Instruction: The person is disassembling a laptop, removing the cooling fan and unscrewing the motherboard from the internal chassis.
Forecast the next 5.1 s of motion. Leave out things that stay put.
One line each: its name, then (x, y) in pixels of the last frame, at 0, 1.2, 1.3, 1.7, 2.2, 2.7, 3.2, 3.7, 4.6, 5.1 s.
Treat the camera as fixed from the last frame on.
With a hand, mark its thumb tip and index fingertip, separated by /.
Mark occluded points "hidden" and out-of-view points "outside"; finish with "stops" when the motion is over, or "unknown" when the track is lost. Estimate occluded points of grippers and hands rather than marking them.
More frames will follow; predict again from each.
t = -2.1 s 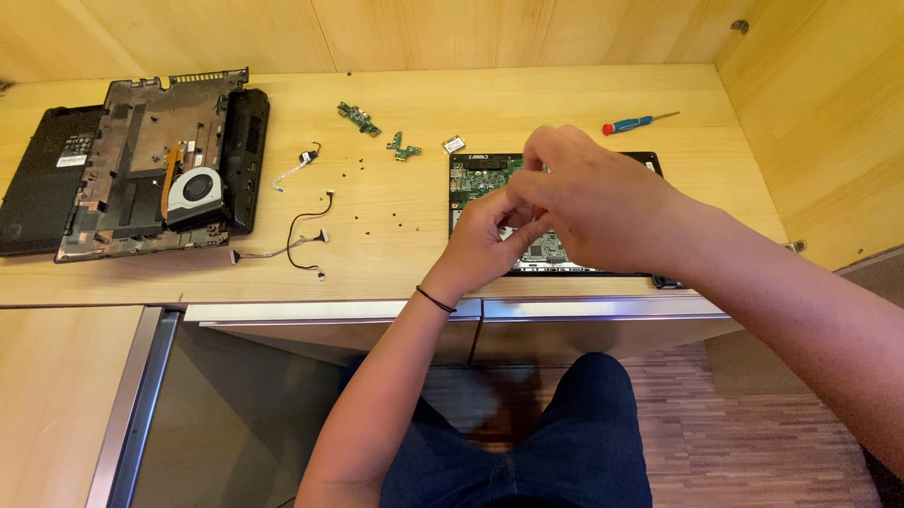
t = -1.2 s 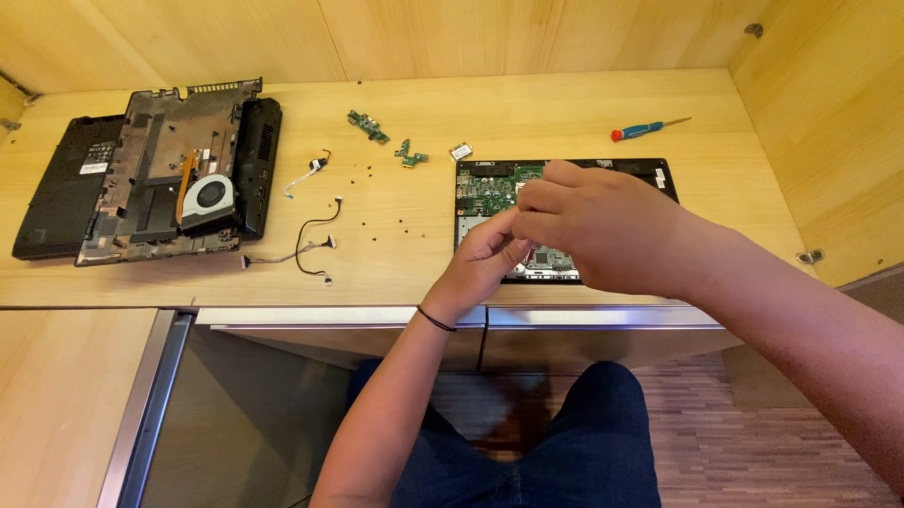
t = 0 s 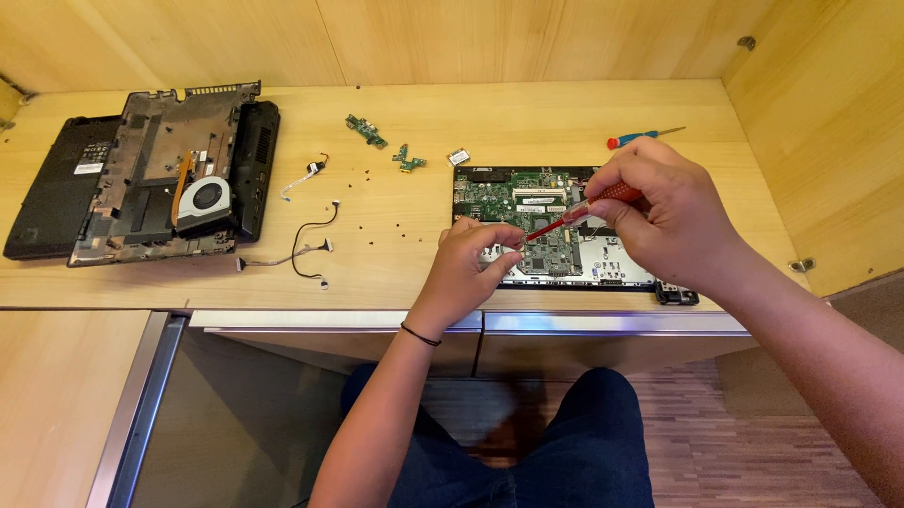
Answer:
red-handled screwdriver: (579, 212) (632, 234) (630, 238) (629, 236) (633, 232) (630, 235) (602, 256) (593, 258) (609, 248) (617, 243)
left hand: (518, 256)/(522, 238) (520, 286)/(539, 282) (541, 293)/(560, 288) (551, 291)/(566, 282) (549, 291)/(563, 282) (547, 289)/(562, 281) (548, 288)/(562, 280) (567, 251)/(580, 230) (615, 248)/(612, 248) (610, 239)/(632, 233)
right hand: (592, 202)/(588, 194) (647, 222)/(638, 222) (643, 223)/(637, 222) (635, 227)/(632, 224) (645, 210)/(643, 209) (640, 204)/(657, 219) (605, 221)/(636, 225) (634, 242)/(587, 230) (643, 244)/(612, 234) (633, 227)/(652, 217)

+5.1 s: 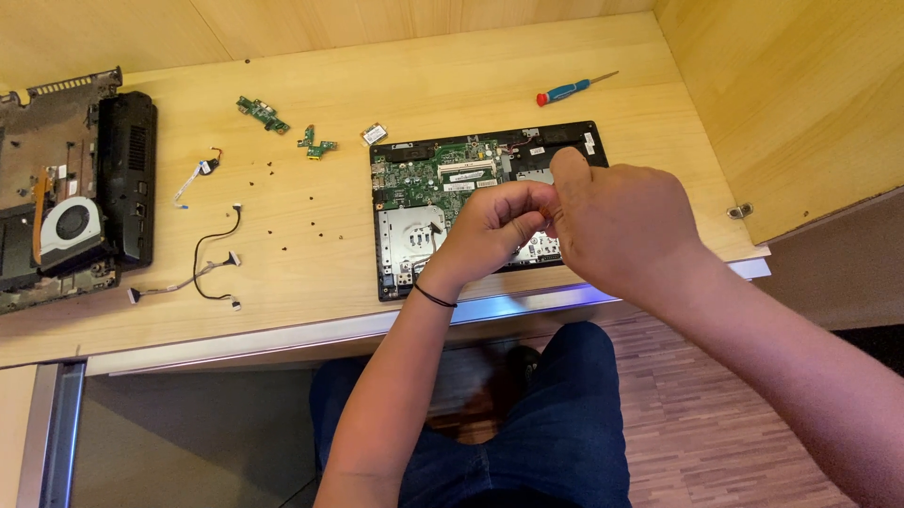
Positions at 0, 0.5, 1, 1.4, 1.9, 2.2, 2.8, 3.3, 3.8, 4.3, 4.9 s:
red-handled screwdriver: (549, 222) (544, 218) (529, 214) (534, 220) (532, 210) (532, 234) (542, 231) (587, 219) (582, 198) (584, 161) (586, 153)
left hand: (542, 219)/(564, 210) (561, 242)/(531, 222) (554, 228)/(531, 224) (542, 231)/(535, 227) (550, 228)/(544, 206) (539, 220)/(544, 209) (541, 232)/(556, 210) (515, 246)/(525, 223) (497, 228)/(501, 218) (304, 182)/(300, 182) (304, 190)/(311, 193)
right hand: (565, 202)/(584, 190) (556, 196)/(582, 194) (535, 193)/(568, 202) (549, 198)/(558, 205) (530, 205)/(559, 194) (591, 208)/(538, 203) (586, 233)/(542, 225) (620, 221)/(588, 210) (622, 195)/(604, 177) (617, 167)/(608, 141) (601, 133)/(611, 130)

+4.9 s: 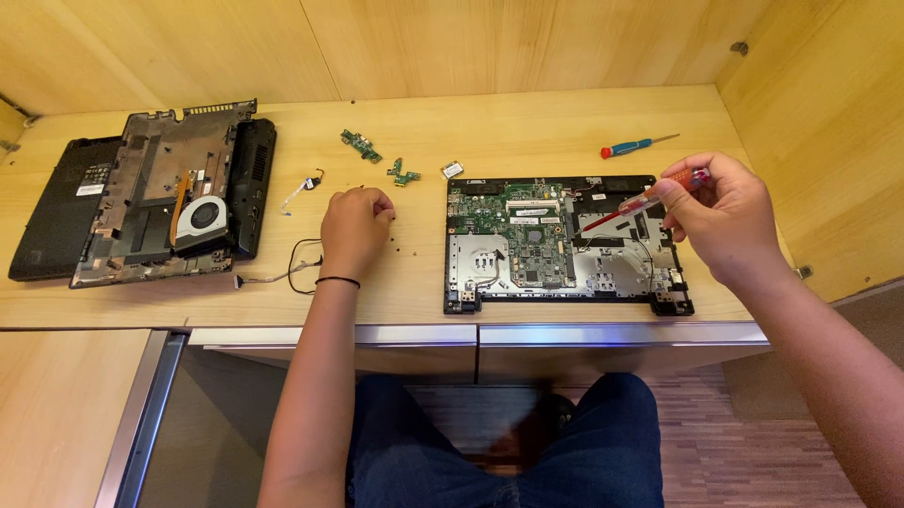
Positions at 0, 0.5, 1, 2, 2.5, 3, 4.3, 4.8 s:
red-handled screwdriver: (643, 200) (654, 185) (555, 199) (458, 213) (446, 239) hidden hidden (441, 232)
laptop chassis with green motherboard: (559, 240) (559, 240) (551, 252) (535, 256) stops
left hand: (383, 212)/(389, 216) (465, 303)/(456, 295) (530, 371)/(527, 350) (470, 314)/(431, 270) (484, 320)/(421, 265) (448, 254)/(447, 230) (461, 242)/(453, 216) (460, 244)/(448, 233)
right hand: (658, 184)/(667, 182) (663, 169)/(696, 153) (554, 192)/(587, 171) (440, 203)/(466, 185) (438, 214)/(459, 215) (487, 227)/(450, 235) (429, 222)/(442, 202) (457, 240)/(445, 231)

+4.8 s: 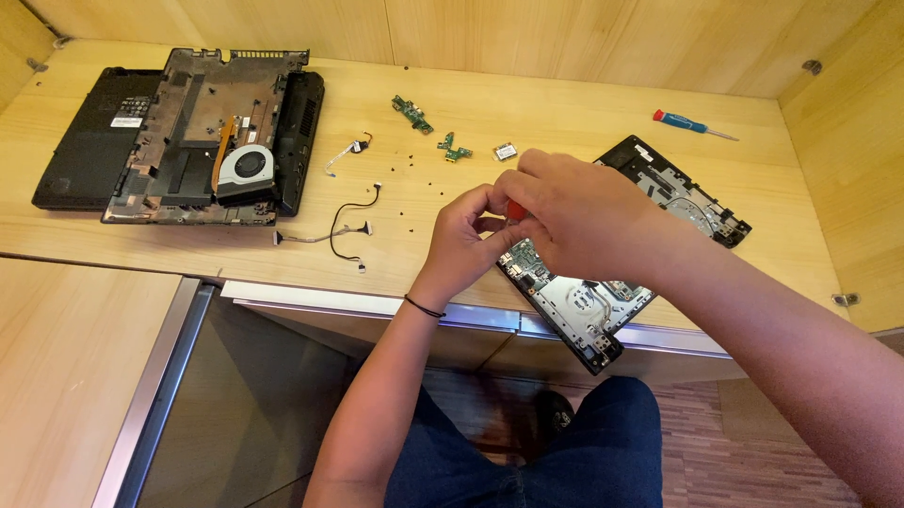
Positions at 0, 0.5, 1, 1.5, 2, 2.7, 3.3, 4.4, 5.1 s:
red-handled screwdriver: (514, 212) (549, 201) (608, 167) (597, 180) (581, 172) (550, 182) (535, 177) (550, 176) (535, 164)
left hand: (529, 227)/(517, 214) (496, 238)/(501, 219) (439, 184)/(436, 186) (431, 183)/(427, 181) (422, 171)/(422, 174) (544, 178)/(564, 171) (560, 183)/(557, 179) (561, 184)/(556, 186) (564, 189)/(544, 188)
right hand: (534, 222)/(523, 211) (569, 186)/(571, 179) (646, 143)/(655, 145) (614, 163)/(613, 155) (589, 156)/(588, 151) (559, 176)/(556, 179) (556, 183)/(549, 168) (574, 177)/(556, 163) (551, 180)/(567, 152)

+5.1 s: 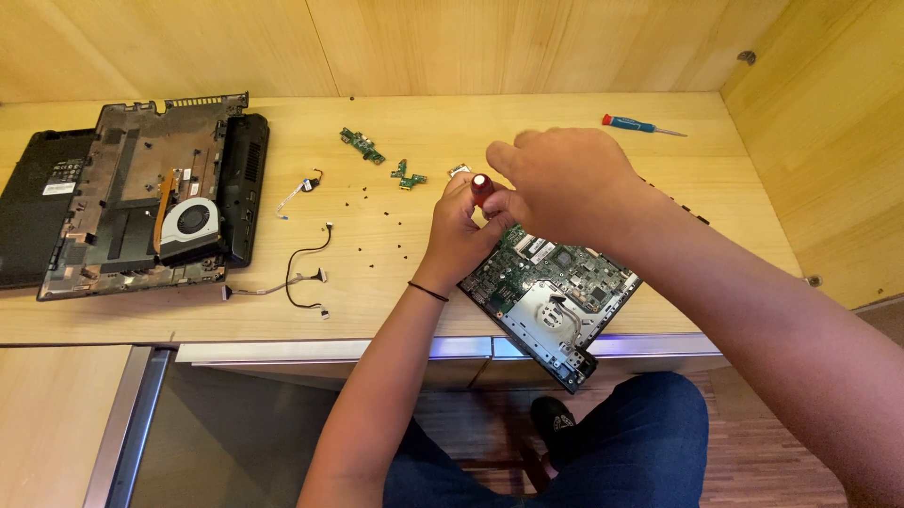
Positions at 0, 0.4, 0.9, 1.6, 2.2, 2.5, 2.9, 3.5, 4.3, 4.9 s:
red-handled screwdriver: (483, 189) (498, 196) (492, 198) (540, 158) (536, 162) (566, 158) (557, 165) (479, 178) (500, 210) (496, 207)
left hand: (516, 210)/(497, 211) (508, 209)/(510, 211) (514, 205)/(510, 195) (478, 197)/(485, 179) (462, 184)/(458, 170) (393, 192)/(394, 188) (425, 170)/(425, 140) (483, 198)/(478, 184) (489, 225)/(490, 220) (489, 223)/(487, 214)
right hand: (500, 204)/(513, 174) (518, 201)/(515, 187) (508, 198)/(512, 176) (569, 133)/(569, 143) (575, 131)/(570, 145) (610, 131)/(603, 146) (594, 143)/(591, 145) (553, 200)/(550, 194) (550, 197)/(555, 194) (567, 175)/(560, 167)

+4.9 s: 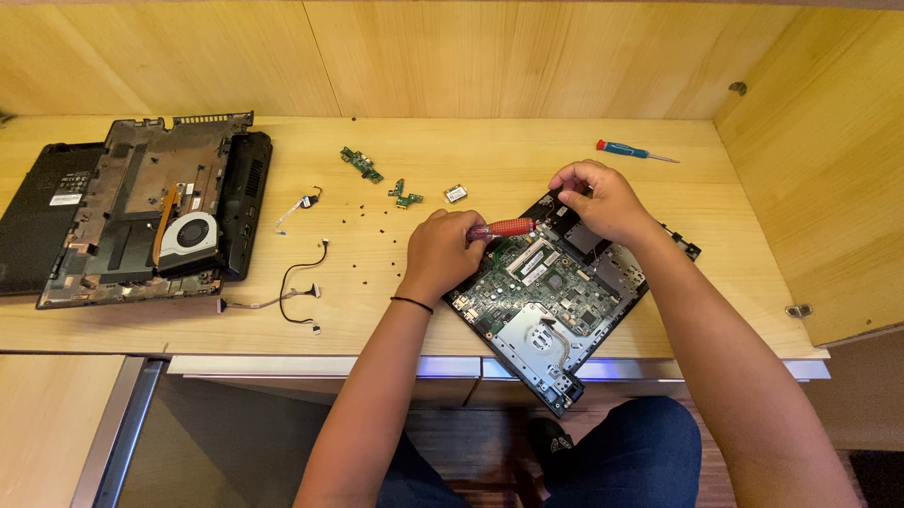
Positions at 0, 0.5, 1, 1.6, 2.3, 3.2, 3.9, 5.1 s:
red-handled screwdriver: (489, 230) (487, 221) (490, 219) (547, 202) (547, 210) (525, 211) (528, 202) (513, 202)
left hand: (481, 245)/(479, 237) (477, 238)/(476, 232) (480, 235)/(486, 219) (494, 223)/(502, 203) (482, 234)/(487, 229) (507, 222)/(514, 208) (545, 213)/(542, 203) (538, 211)/(522, 199)
right hand: (560, 200)/(553, 192) (546, 220)/(549, 215) (546, 221)/(543, 210) (556, 214)/(558, 208) (558, 212)/(565, 210) (531, 199)/(536, 190) (531, 176)/(548, 178) (519, 186)/(537, 173)

